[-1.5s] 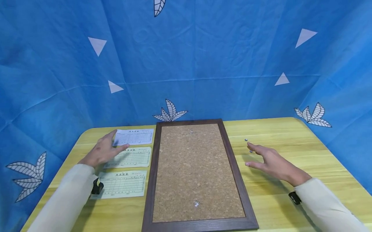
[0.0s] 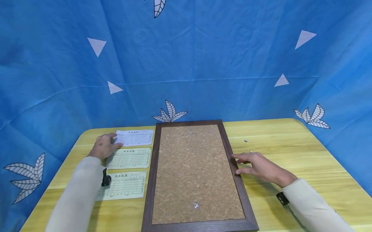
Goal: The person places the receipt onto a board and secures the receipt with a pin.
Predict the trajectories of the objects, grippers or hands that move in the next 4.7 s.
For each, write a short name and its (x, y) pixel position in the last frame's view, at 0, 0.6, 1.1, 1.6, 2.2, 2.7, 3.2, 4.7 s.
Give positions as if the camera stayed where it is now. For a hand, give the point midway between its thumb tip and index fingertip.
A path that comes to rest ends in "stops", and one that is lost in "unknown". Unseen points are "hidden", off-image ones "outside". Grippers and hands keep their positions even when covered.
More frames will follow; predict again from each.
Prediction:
white paper receipt: (133, 138) (133, 138) (133, 137) (133, 136) (130, 134) (128, 133) (128, 131) (137, 129)
left hand: (121, 139) (123, 140) (124, 140) (124, 140) (117, 136) (115, 135) (115, 134) (123, 131)
right hand: (234, 162) (234, 165) (234, 166) (235, 165) (235, 166) (236, 166) (236, 167) (230, 151)

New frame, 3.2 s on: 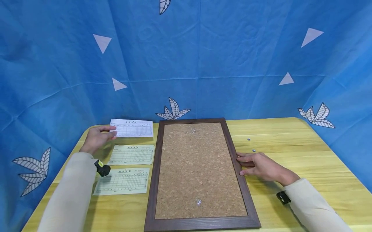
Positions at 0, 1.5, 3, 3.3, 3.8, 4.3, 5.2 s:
white paper receipt: (132, 128) (140, 126) (147, 125) (150, 125) (154, 124) (158, 124) (168, 125)
left hand: (118, 131) (127, 128) (133, 127) (135, 127) (140, 127) (143, 126) (154, 126)
right hand: (239, 165) (233, 150) (223, 134) (219, 134) (217, 131) (216, 129) (213, 128)

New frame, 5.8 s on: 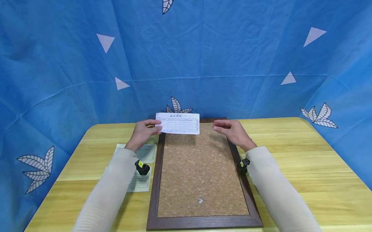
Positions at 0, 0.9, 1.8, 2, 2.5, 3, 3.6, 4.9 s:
white paper receipt: (177, 124) (185, 124) (193, 123) (194, 125) (194, 127) (194, 129) (195, 131) (196, 136)
left hand: (163, 125) (171, 125) (179, 125) (179, 126) (179, 129) (179, 131) (181, 132) (181, 138)
right hand: (214, 125) (208, 124) (213, 123) (214, 124) (213, 127) (213, 130) (214, 132) (214, 136)

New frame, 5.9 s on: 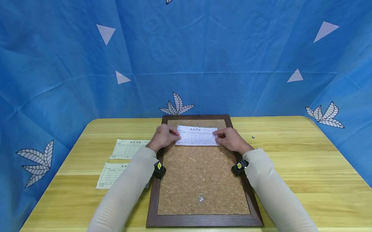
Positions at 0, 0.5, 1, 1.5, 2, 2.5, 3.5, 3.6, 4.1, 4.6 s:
right hand: (215, 136) (215, 136) (216, 137) (216, 137) (215, 137) (215, 138) (217, 137) (217, 137) (217, 137) (223, 137)

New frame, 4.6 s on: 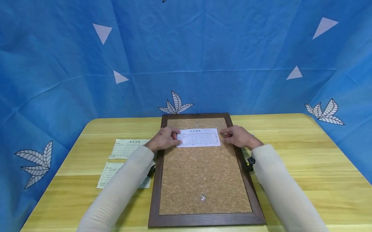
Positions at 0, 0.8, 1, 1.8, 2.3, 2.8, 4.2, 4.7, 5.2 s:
right hand: (222, 136) (228, 136) (228, 136) (227, 137) (233, 134) (246, 131) (253, 135) stops

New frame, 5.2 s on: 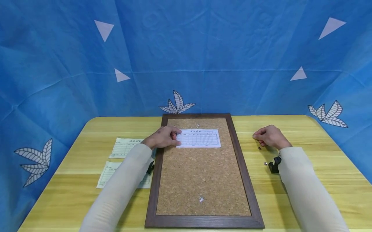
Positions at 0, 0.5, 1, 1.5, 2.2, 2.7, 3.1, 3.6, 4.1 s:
small silver pin: (253, 137) (252, 136) (250, 132) (246, 128) (236, 125) (230, 123) (226, 121) (222, 120) (216, 120)
right hand: (254, 137) (253, 135) (251, 132) (247, 127) (238, 125) (232, 122) (228, 121) (223, 119) (217, 119)

